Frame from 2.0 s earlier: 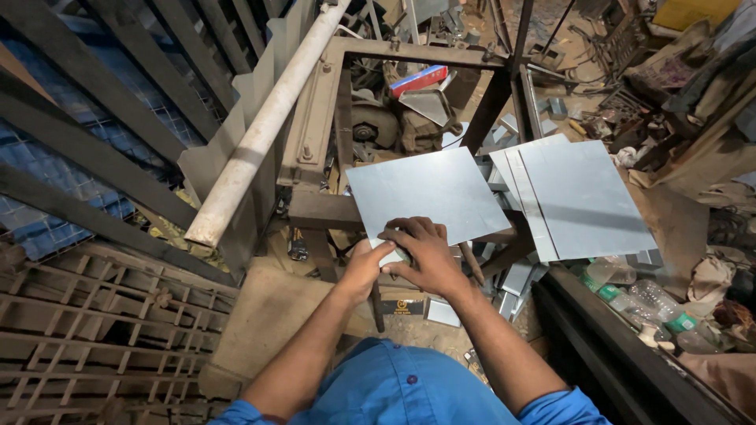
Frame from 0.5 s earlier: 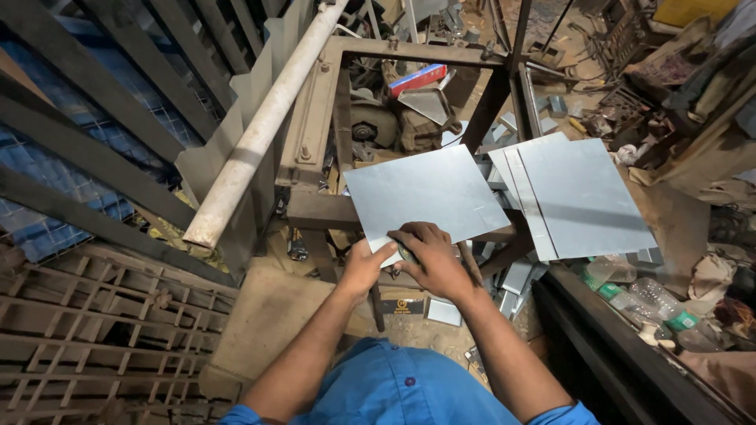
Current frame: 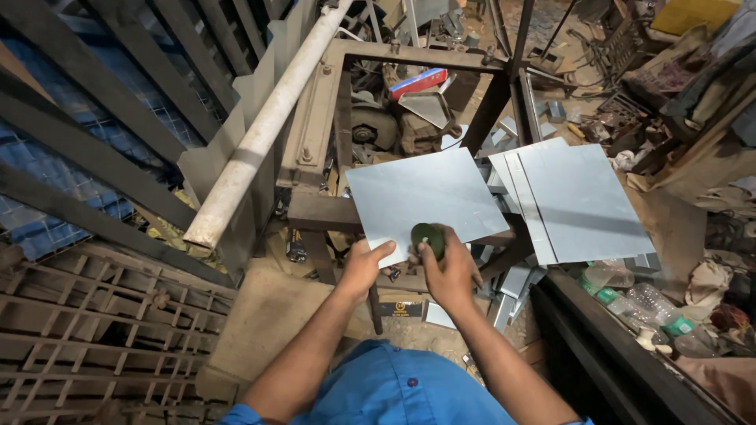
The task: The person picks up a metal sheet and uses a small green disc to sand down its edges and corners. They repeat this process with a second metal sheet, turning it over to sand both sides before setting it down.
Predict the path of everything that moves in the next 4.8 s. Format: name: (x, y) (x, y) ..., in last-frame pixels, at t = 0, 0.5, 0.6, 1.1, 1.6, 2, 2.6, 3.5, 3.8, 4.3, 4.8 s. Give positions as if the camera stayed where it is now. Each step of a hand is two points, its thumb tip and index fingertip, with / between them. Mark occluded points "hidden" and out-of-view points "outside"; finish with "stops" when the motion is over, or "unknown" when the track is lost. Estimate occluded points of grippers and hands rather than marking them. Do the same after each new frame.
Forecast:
small green disc: (428, 241) (414, 242) (414, 243) (416, 248) (408, 233) (402, 226) (410, 241) (406, 234) (402, 218) (419, 226) (413, 245)
right hand: (424, 244)/(432, 226) (413, 248)/(416, 220) (414, 247)/(417, 220) (415, 254)/(419, 225) (406, 240)/(414, 215) (403, 232)/(409, 206) (412, 245)/(415, 220) (407, 239)/(414, 215) (402, 229)/(415, 199) (418, 232)/(428, 205) (413, 247)/(415, 223)

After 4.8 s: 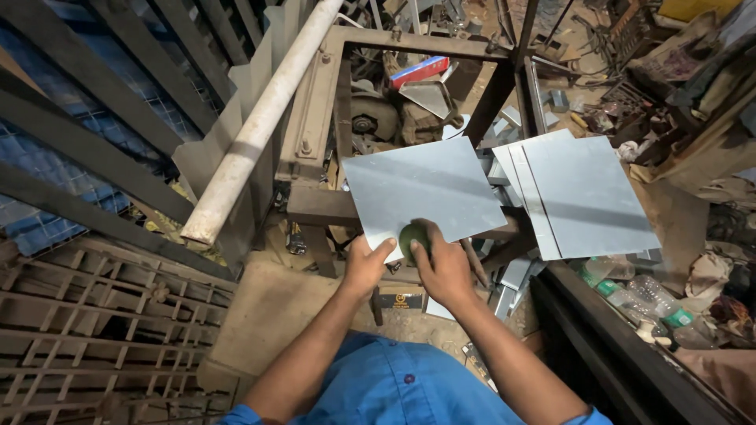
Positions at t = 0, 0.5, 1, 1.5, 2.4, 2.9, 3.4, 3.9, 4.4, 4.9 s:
small green disc: (415, 241) (399, 219) (410, 237) (408, 225) (409, 236) (398, 217) (407, 219) (387, 219) (394, 221) (400, 224)
right hand: (415, 243)/(417, 219) (396, 214)/(399, 198) (406, 238)/(411, 219) (404, 227)/(407, 211) (406, 235)/(412, 214) (396, 216)/(400, 199) (408, 222)/(418, 193) (386, 226)/(382, 215) (362, 238)/(371, 231) (374, 230)/(384, 223)

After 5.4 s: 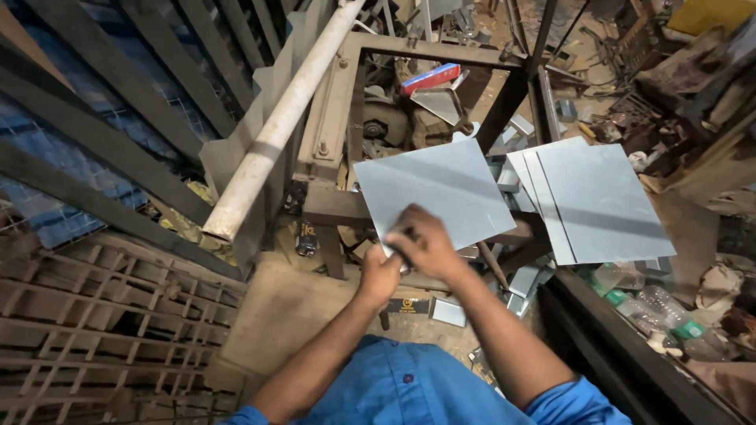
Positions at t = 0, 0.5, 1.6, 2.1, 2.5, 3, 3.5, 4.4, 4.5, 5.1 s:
small green disc: (406, 233) (392, 241) (408, 232) (427, 224) (421, 228) (444, 220) (425, 231) (394, 244) (418, 229) (434, 237)
right hand: (384, 240)/(393, 234) (376, 246)/(387, 236) (390, 235)/(400, 229) (397, 229)/(409, 226) (404, 233)/(414, 227) (444, 205)/(444, 208) (396, 233)/(403, 226) (380, 247)/(392, 241) (395, 237)/(403, 233) (432, 231)/(437, 215)

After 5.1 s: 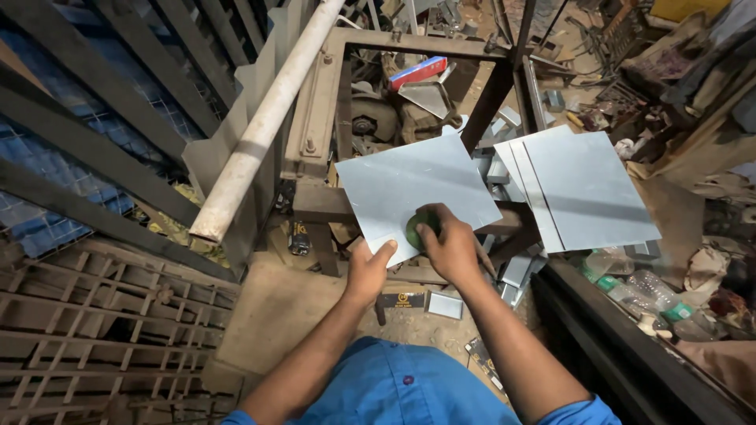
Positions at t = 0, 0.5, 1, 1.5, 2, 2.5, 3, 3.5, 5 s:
rectangular metal sheet: (417, 191) (415, 190) (414, 189) (419, 199) (414, 204) (415, 201) (393, 218) (411, 207) (405, 209)
small green disc: (422, 230) (412, 247) (399, 218) (435, 267) hidden hidden hidden hidden (453, 281)
small square metal piece: (385, 253) (384, 253) (385, 253) (386, 253) (384, 258) (317, 268) (327, 227) (354, 226) (376, 268)
left hand: (392, 243)/(397, 237) (393, 242)/(397, 239) (393, 244)/(398, 239) (393, 244)/(395, 238) (392, 249)/(398, 249) (318, 260)/(325, 266) (336, 223)/(349, 226) (367, 223)/(375, 220) (382, 250)/(389, 257)
right hand: (419, 224)/(424, 208) (410, 241)/(412, 224) (401, 214)/(401, 198) (443, 250)/(434, 251) (424, 239)/(411, 238) (437, 241)/(421, 234) (441, 251)/(424, 243) (453, 263)/(434, 259) (462, 263)/(449, 264)

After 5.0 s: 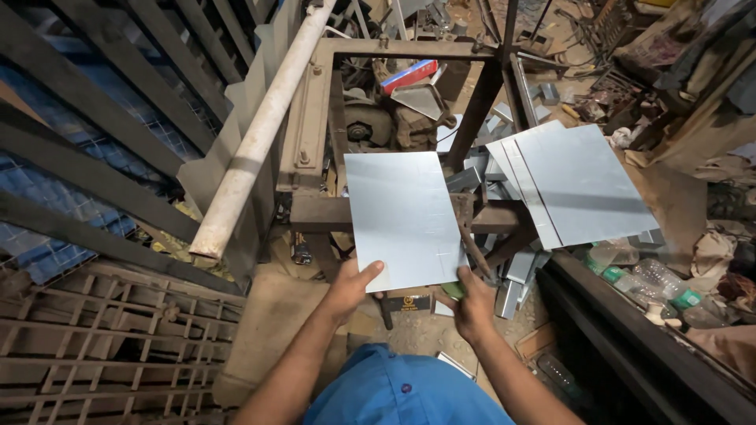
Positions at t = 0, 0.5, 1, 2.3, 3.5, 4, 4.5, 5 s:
small green disc: (455, 287) (428, 278) (390, 251) (390, 253) (390, 255) (423, 262) (411, 287) (403, 266)
small square metal piece: (376, 279) (376, 284) (378, 286) (380, 286) (382, 289) (381, 291) (385, 296) (387, 298)
left hand: (381, 260)/(389, 267) (386, 275)/(390, 274) (381, 273)/(391, 271) (382, 275)/(392, 271) (387, 277)/(393, 275) (387, 280)/(396, 284) (390, 284)/(398, 291) (392, 286)/(400, 290)
right hand: (463, 269)/(450, 270) (417, 289)/(412, 270) (384, 305)/(384, 241) (383, 307)/(383, 241) (384, 310)/(384, 241) (414, 265)/(410, 255) (404, 284)/(403, 267) (400, 264)/(403, 251)

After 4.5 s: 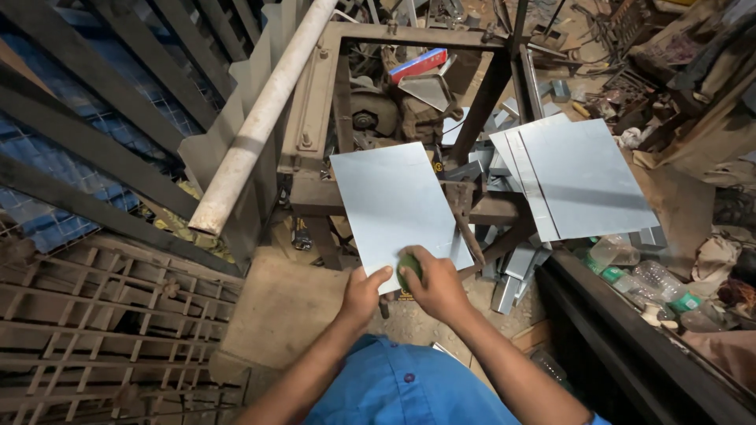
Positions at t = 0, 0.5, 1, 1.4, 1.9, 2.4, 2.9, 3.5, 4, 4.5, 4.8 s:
small green disc: (410, 270) (402, 250) (415, 274) (407, 259) (403, 249) (408, 259) (409, 248) (402, 237) (412, 264) (446, 280) (421, 269)
small square metal piece: (384, 280) (385, 282) (389, 281) (382, 275) (381, 272) (383, 270) (386, 273) (385, 267) stops
left hand: (388, 268)/(396, 275) (390, 270)/(399, 274) (392, 268)/(400, 270) (389, 263)/(397, 267) (385, 260)/(393, 264) (387, 259)/(395, 259) (390, 261)/(397, 264) (390, 258)/(398, 254) (386, 252)/(395, 249) (386, 253)/(392, 257) (389, 252)/(396, 255)
right hand: (403, 267)/(403, 251) (400, 248)/(403, 235) (411, 270)/(412, 255) (400, 256)/(403, 244) (398, 245)/(404, 233) (403, 254)/(406, 239) (405, 247)/(410, 233) (401, 232)/(404, 219) (407, 262)/(409, 245) (441, 274)/(444, 259) (414, 268)/(425, 239)

